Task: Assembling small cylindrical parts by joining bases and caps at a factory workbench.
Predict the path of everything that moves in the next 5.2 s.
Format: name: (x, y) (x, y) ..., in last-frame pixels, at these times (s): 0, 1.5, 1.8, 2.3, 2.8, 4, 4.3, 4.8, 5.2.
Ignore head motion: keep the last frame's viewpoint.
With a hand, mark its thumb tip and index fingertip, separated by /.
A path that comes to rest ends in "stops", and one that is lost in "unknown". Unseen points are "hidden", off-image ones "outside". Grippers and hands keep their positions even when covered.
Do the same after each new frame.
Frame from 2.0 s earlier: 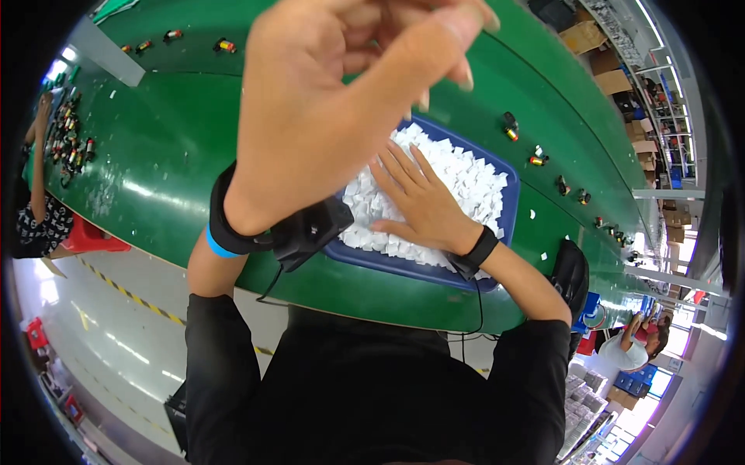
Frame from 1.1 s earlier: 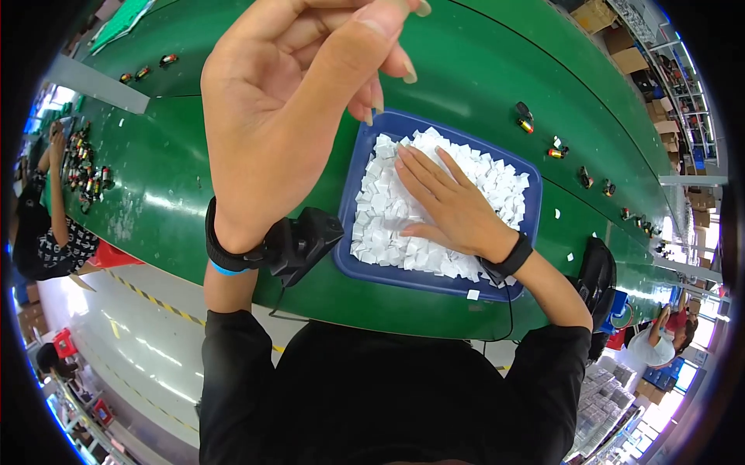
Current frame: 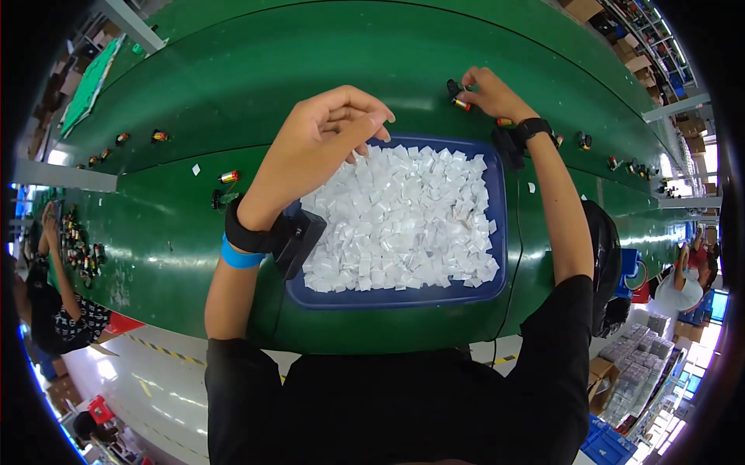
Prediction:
battery and circuit board assembly: (459, 96) (477, 135) (488, 142) (493, 150) (492, 151) (456, 131) (439, 126) (427, 141) (436, 149)
left hand: (381, 121)/(386, 122) (416, 314)/(416, 309) (414, 324)/(428, 293) (417, 332)/(435, 305) (427, 323)/(428, 312) (422, 178)/(417, 176) (409, 181)/(403, 181) (416, 167)/(409, 154) (426, 183)/(418, 155)
right hand: (463, 91)/(467, 78) (479, 123)/(480, 120) (490, 130)/(493, 126) (493, 141)/(495, 133) (489, 144)/(492, 138) (466, 143)/(470, 138) (455, 144)/(456, 136) (443, 170)/(444, 159) (444, 170)/(448, 158)

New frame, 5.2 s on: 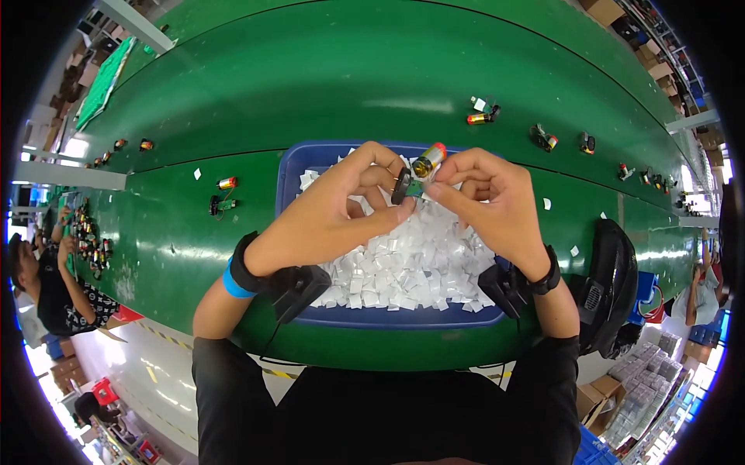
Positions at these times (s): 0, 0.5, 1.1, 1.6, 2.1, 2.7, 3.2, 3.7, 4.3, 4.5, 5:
battery and circuit board assembly: (419, 171) (406, 163) (435, 200) (415, 224) (434, 214) (413, 227) (427, 208) (441, 177) (462, 195) (463, 198) (468, 209)
left hand: (407, 211)/(402, 176) (404, 189)/(392, 168) (415, 216)/(406, 195) (406, 199)/(410, 197) (411, 192)/(425, 196) (407, 192)/(423, 204) (418, 216)/(438, 191) (433, 190)/(441, 159) (445, 214)/(448, 166) (446, 216)/(453, 167) (448, 220)/(458, 180)
right hand: (434, 194)/(440, 178) (452, 185)/(453, 166) (436, 210)/(437, 185) (426, 236)/(428, 219) (438, 225)/(441, 204) (437, 242)/(432, 237) (445, 218)/(445, 205) (466, 200)/(483, 184) (470, 202)/(455, 186) (474, 202)/(455, 185) (471, 215)/(455, 200)

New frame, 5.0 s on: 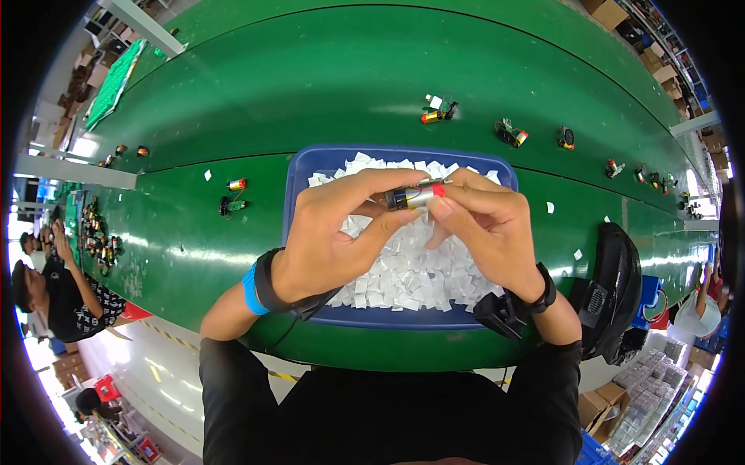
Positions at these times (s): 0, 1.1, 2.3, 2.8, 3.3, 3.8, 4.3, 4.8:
battery and circuit board assembly: (416, 195) (351, 100) (323, 93) stops
battery and circuit board assembly: (439, 113) (427, 117) (403, 154) (406, 154) (406, 151) (419, 173) (402, 190) (395, 184)
left hand: (412, 213)/(419, 171) (358, 78)/(342, 64) (408, 195)/(403, 158) (404, 192)/(401, 157) (397, 171)/(390, 163) (402, 189)/(395, 181) (392, 155)/(407, 167) (392, 139)/(404, 158)
right hand: (436, 207)/(419, 193) (422, 97)/(425, 86) (420, 174)/(427, 160) (425, 172)/(430, 160) (438, 177)/(441, 162) (423, 184)/(423, 160) (420, 204)/(424, 186) (421, 208)/(417, 185)

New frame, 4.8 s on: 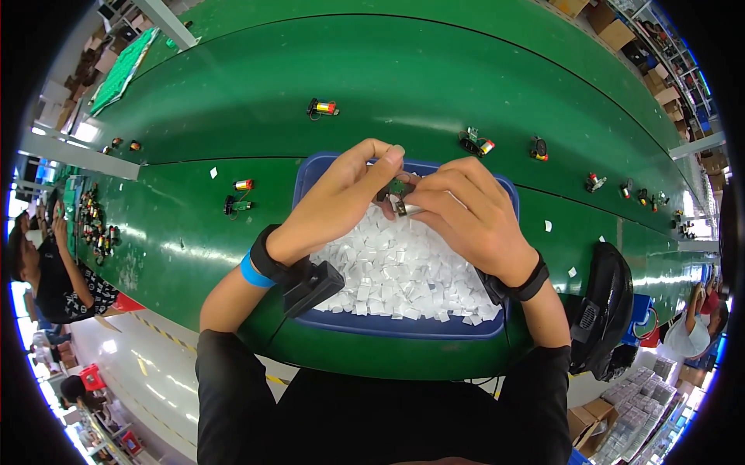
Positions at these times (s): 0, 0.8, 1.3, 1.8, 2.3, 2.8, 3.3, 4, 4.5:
battery and circuit board assembly: (398, 195) (408, 189) (407, 187) (412, 158) (459, 167) (468, 188) (476, 198) (368, 112) (339, 111)
battery and circuit board assembly: (476, 142) (476, 142) (476, 142) (476, 142) (476, 142) (476, 142) (476, 142) (440, 135) (428, 131)
left hand: (399, 151)/(408, 171) (405, 174)/(419, 187) (419, 209)/(417, 192) (421, 177)/(422, 158) (423, 185)/(429, 150) (420, 202)/(429, 163) (420, 203)/(433, 170) (375, 112)/(360, 114) (391, 154)/(388, 133)
right hand: (421, 219)/(420, 197) (435, 208)/(441, 200) (443, 200)/(444, 184) (461, 179)/(472, 163) (448, 193)/(452, 174) (448, 202)/(443, 182) (452, 204)/(439, 190) (451, 130)/(462, 121) (440, 142)/(449, 129)

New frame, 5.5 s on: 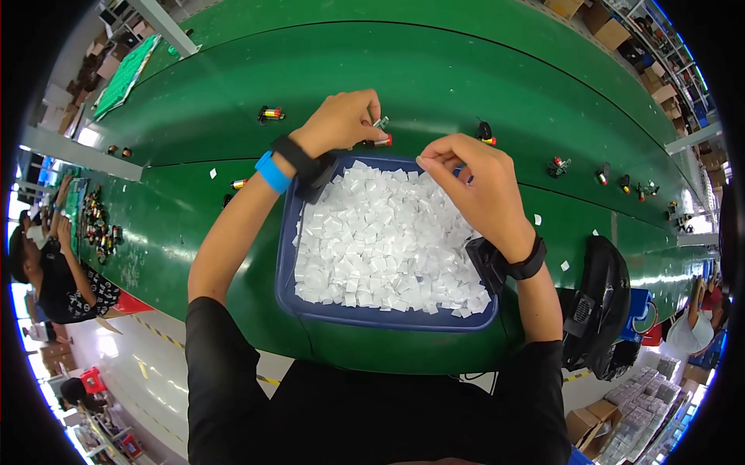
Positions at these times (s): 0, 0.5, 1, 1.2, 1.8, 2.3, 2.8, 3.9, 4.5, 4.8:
battery and circuit board assembly: (380, 133) (376, 189) (377, 172) (384, 160) (370, 166) (377, 175) (382, 187) (379, 188) (377, 187) (380, 178)
left hand: (383, 139)/(367, 123) (377, 201)/(373, 177) (374, 217)/(373, 195) (353, 170)/(346, 157) (369, 184)/(371, 178) (369, 183)/(368, 178) (366, 194)/(367, 180) (370, 190)/(386, 180) (383, 202)/(391, 176) (383, 198)/(393, 170)
right hand: (424, 164)/(430, 156) (399, 197)/(402, 187) (413, 192)/(410, 185) (422, 179)/(414, 176) (400, 187)/(403, 181) (404, 182)/(399, 148) (391, 192)/(395, 172) (394, 208)/(386, 185) (397, 203)/(392, 183) (399, 192)/(395, 168)

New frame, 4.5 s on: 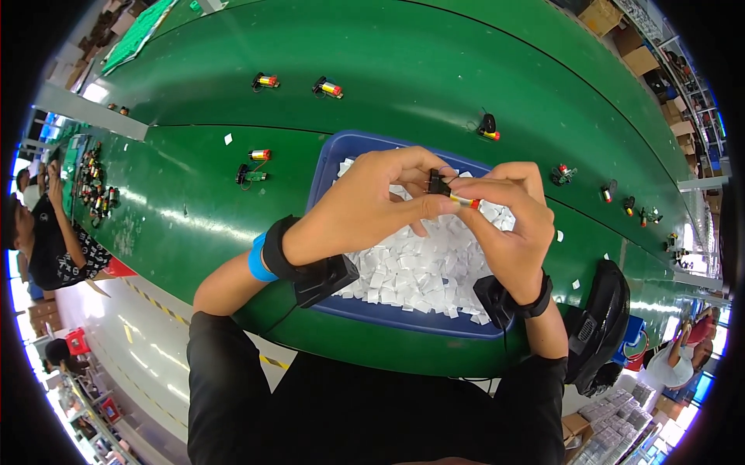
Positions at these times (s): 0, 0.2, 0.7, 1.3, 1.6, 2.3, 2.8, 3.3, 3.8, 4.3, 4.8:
battery and circuit board assembly: (451, 191) (458, 182) (465, 172) (470, 184) (475, 192) (422, 99) (406, 95) (385, 91) stops
battery and circuit board assembly: (488, 127) (488, 127) (488, 127) (488, 127) (488, 127) (488, 127) (469, 127) (466, 189) (464, 183) stops
left hand: (447, 204)/(453, 176) (445, 199)/(456, 171) (444, 185)/(457, 145) (439, 203)/(455, 162) (451, 201)/(466, 169) (427, 100)/(421, 93) (406, 91)/(393, 76) (435, 191)/(438, 177) (434, 184)/(438, 169) (448, 198)/(445, 181) (443, 184)/(438, 169)
right hand: (456, 206)/(462, 188) (461, 195)/(471, 173) (464, 197)/(469, 179) (475, 196)/(458, 178) (473, 201)/(453, 192) (482, 154)/(472, 138) (478, 124)/(478, 112) (465, 198)/(474, 196) (476, 204)/(478, 194) (463, 194)/(470, 184) (483, 189)/(487, 177)

